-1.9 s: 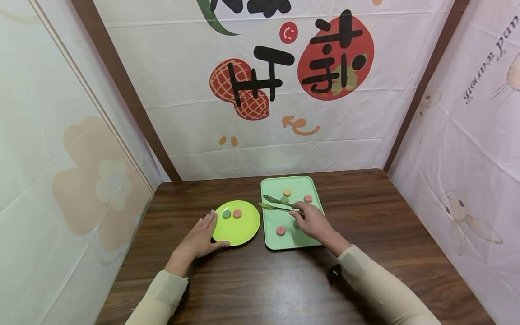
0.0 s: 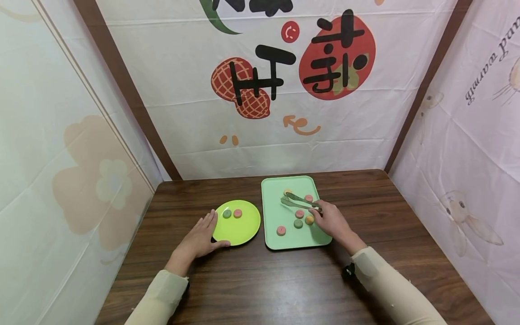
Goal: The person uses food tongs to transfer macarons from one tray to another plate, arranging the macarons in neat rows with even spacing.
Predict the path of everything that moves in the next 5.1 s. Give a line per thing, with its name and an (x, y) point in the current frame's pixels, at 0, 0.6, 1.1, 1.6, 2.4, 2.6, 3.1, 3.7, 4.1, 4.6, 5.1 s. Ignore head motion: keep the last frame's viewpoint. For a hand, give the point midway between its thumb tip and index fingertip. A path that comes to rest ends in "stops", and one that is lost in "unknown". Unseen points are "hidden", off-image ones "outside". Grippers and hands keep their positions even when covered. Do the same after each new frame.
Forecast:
metal food tongs: (301, 203) (300, 203) (301, 203) (301, 203) (301, 203) (301, 203) (300, 204) (296, 204) (292, 204) (288, 206) (282, 207)
green macaron: (284, 200) (284, 200) (284, 200) (284, 200) (284, 199) (284, 200) (282, 200) (279, 200) (275, 201) (270, 202) (264, 204)
right hand: (299, 207) (299, 208) (299, 208) (299, 208) (299, 208) (299, 208) (297, 208) (295, 208) (291, 209) (287, 212) (281, 212)

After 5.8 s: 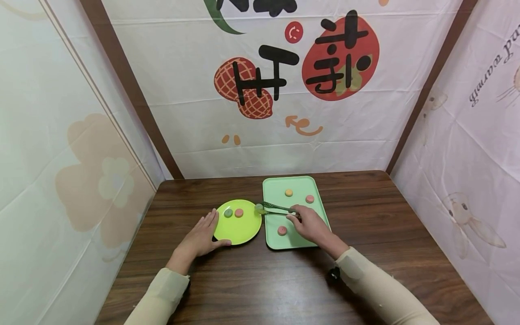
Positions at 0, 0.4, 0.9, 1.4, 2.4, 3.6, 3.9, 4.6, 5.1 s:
green macaron: (258, 208) (254, 210) (252, 211) stops
right hand: (276, 215) (273, 216) (269, 216) (267, 216) (264, 216) (264, 216) (264, 216) (273, 213) (282, 211)

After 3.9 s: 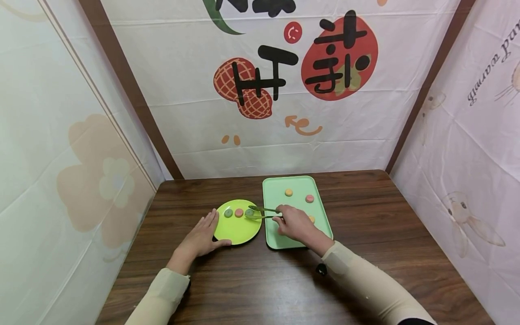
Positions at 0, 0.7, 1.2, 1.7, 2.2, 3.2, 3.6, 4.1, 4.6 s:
metal food tongs: (266, 213) (273, 209) (282, 205) (289, 203) (295, 202) (303, 200) stops
right hand: (264, 216) (273, 213) (282, 211) (287, 210) (293, 207) (300, 204) stops

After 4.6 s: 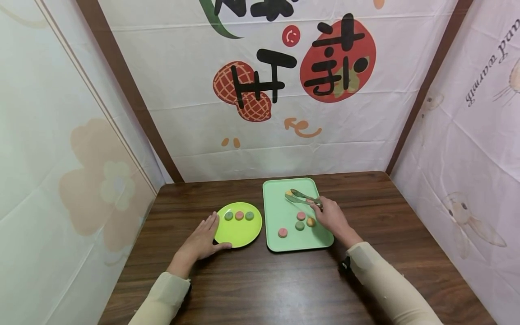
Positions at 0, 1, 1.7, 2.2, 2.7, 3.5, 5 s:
metal food tongs: (306, 200) (305, 200) (305, 200) (303, 202) (299, 202) (292, 206) (278, 214)
yellow macaron: (288, 193) (288, 193) (288, 194) (285, 195) (282, 196) (274, 199) (259, 209)
right hand: (302, 203) (302, 203) (302, 203) (300, 205) (297, 207) (291, 211) (278, 218)

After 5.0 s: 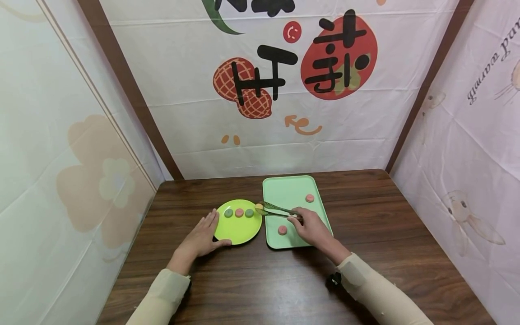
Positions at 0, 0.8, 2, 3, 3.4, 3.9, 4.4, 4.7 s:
metal food tongs: (278, 211) (265, 219) (254, 221) (250, 222) stops
yellow macaron: (259, 207) (245, 215) (234, 219) (229, 221) stops
right hand: (278, 216) (266, 224) (254, 226) (248, 224) stops

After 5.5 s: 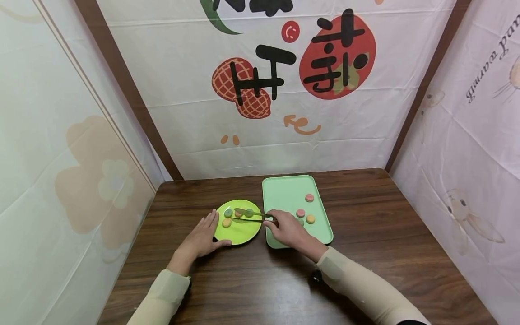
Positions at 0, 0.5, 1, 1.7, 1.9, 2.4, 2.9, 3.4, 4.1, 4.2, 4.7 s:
metal food tongs: (254, 217) (262, 213) (268, 208) (283, 205) (286, 204) (297, 202) (304, 202) (313, 200) (323, 200) stops
right hand: (254, 220) (261, 216) (268, 213) (282, 210) (286, 210) (295, 206) (303, 208) (310, 207) (321, 206) stops

